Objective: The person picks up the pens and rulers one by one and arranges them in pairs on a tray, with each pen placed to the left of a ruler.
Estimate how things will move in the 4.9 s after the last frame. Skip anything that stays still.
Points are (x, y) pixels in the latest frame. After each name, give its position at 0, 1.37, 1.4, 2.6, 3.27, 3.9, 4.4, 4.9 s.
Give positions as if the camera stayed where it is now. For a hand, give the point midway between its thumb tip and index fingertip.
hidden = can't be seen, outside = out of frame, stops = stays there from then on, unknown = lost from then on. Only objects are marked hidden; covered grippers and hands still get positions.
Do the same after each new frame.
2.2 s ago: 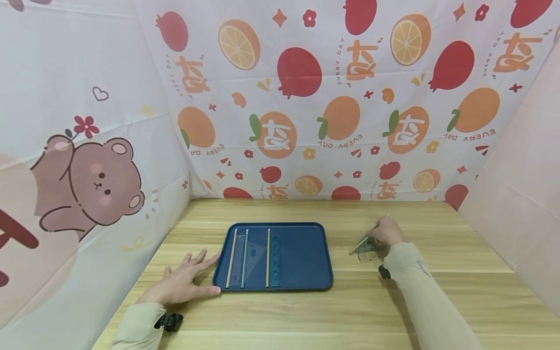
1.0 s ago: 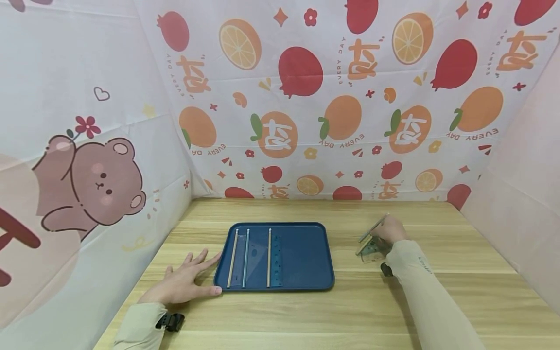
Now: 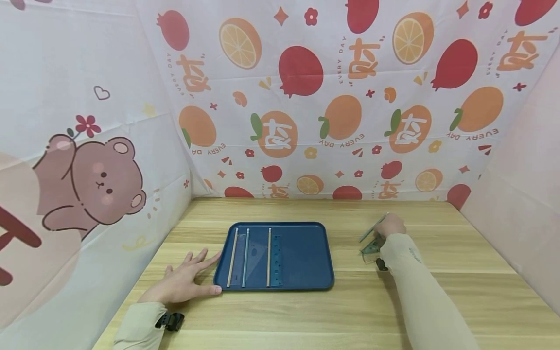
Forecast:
tan wooden pencil: (372, 242) (379, 247) (379, 247) (379, 238) (373, 238) (361, 241) (350, 242) (335, 242)
right hand: (365, 235) (365, 233) (365, 233) (366, 224) (362, 224) (349, 226) (337, 227) (321, 227)

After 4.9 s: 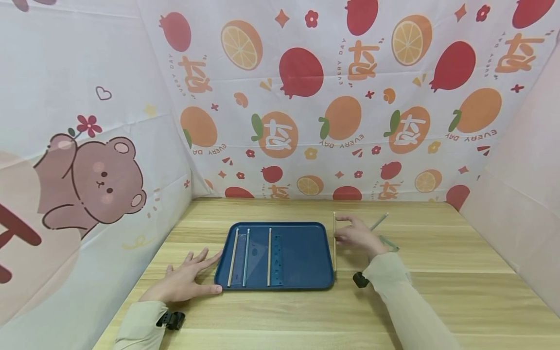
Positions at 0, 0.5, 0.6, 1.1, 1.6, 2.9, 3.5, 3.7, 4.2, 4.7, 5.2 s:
tan wooden pencil: (335, 242) (322, 243) (321, 243) (312, 243) (302, 248) (286, 254) stops
right hand: (321, 227) (308, 228) (306, 228) (297, 230) (286, 234) (269, 237) (268, 238) (268, 240) (268, 241) (272, 240) (281, 237)

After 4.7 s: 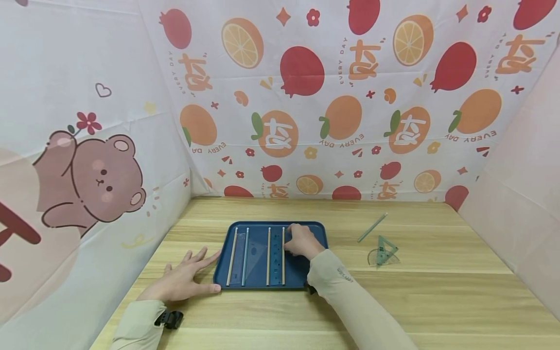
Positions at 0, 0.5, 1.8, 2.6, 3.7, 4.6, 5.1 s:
right hand: (271, 239) (281, 236) (316, 229) (347, 230) (378, 235) (378, 247) (376, 249)

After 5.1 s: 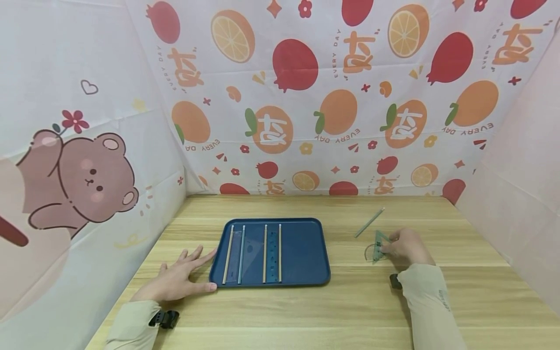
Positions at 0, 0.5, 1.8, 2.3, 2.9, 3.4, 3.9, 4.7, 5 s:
green transparent triangle ruler: (381, 244) (381, 243) (384, 241) (383, 241) (374, 239) (365, 235) (352, 233) (334, 233) (328, 234)
right hand: (373, 245) (373, 244) (377, 235) (375, 233) (366, 230) (355, 226) (341, 223) (323, 223) (317, 224)

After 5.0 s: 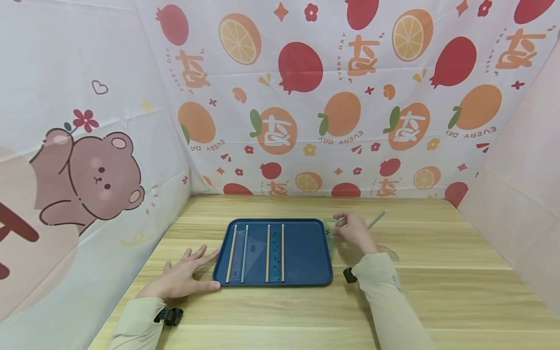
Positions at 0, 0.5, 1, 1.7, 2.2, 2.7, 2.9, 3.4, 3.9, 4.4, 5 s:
green transparent triangle ruler: (331, 234) (321, 235) (311, 237) (299, 243) (293, 244) stops
right hand: (320, 224) (309, 226) (296, 229) (284, 235) (280, 239) (280, 242) (281, 242) (291, 233) (317, 222) (334, 219) (354, 217)

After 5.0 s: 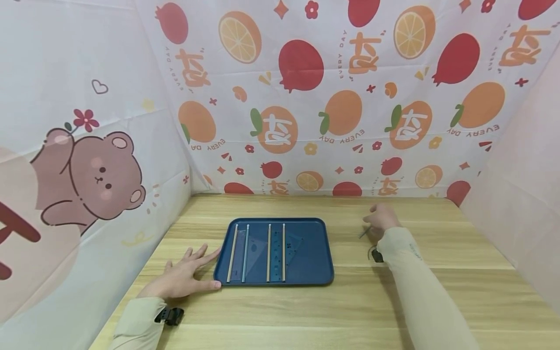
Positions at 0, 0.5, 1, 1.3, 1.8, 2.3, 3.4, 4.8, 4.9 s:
pale green pencil: (367, 229) (369, 229) (366, 228) (367, 230) (369, 236) (370, 239) (358, 232) (325, 238) (322, 241)
right hand: (355, 217) (360, 223) (358, 227) (360, 228) (362, 231) (360, 229) (344, 225) (311, 230) (307, 232)

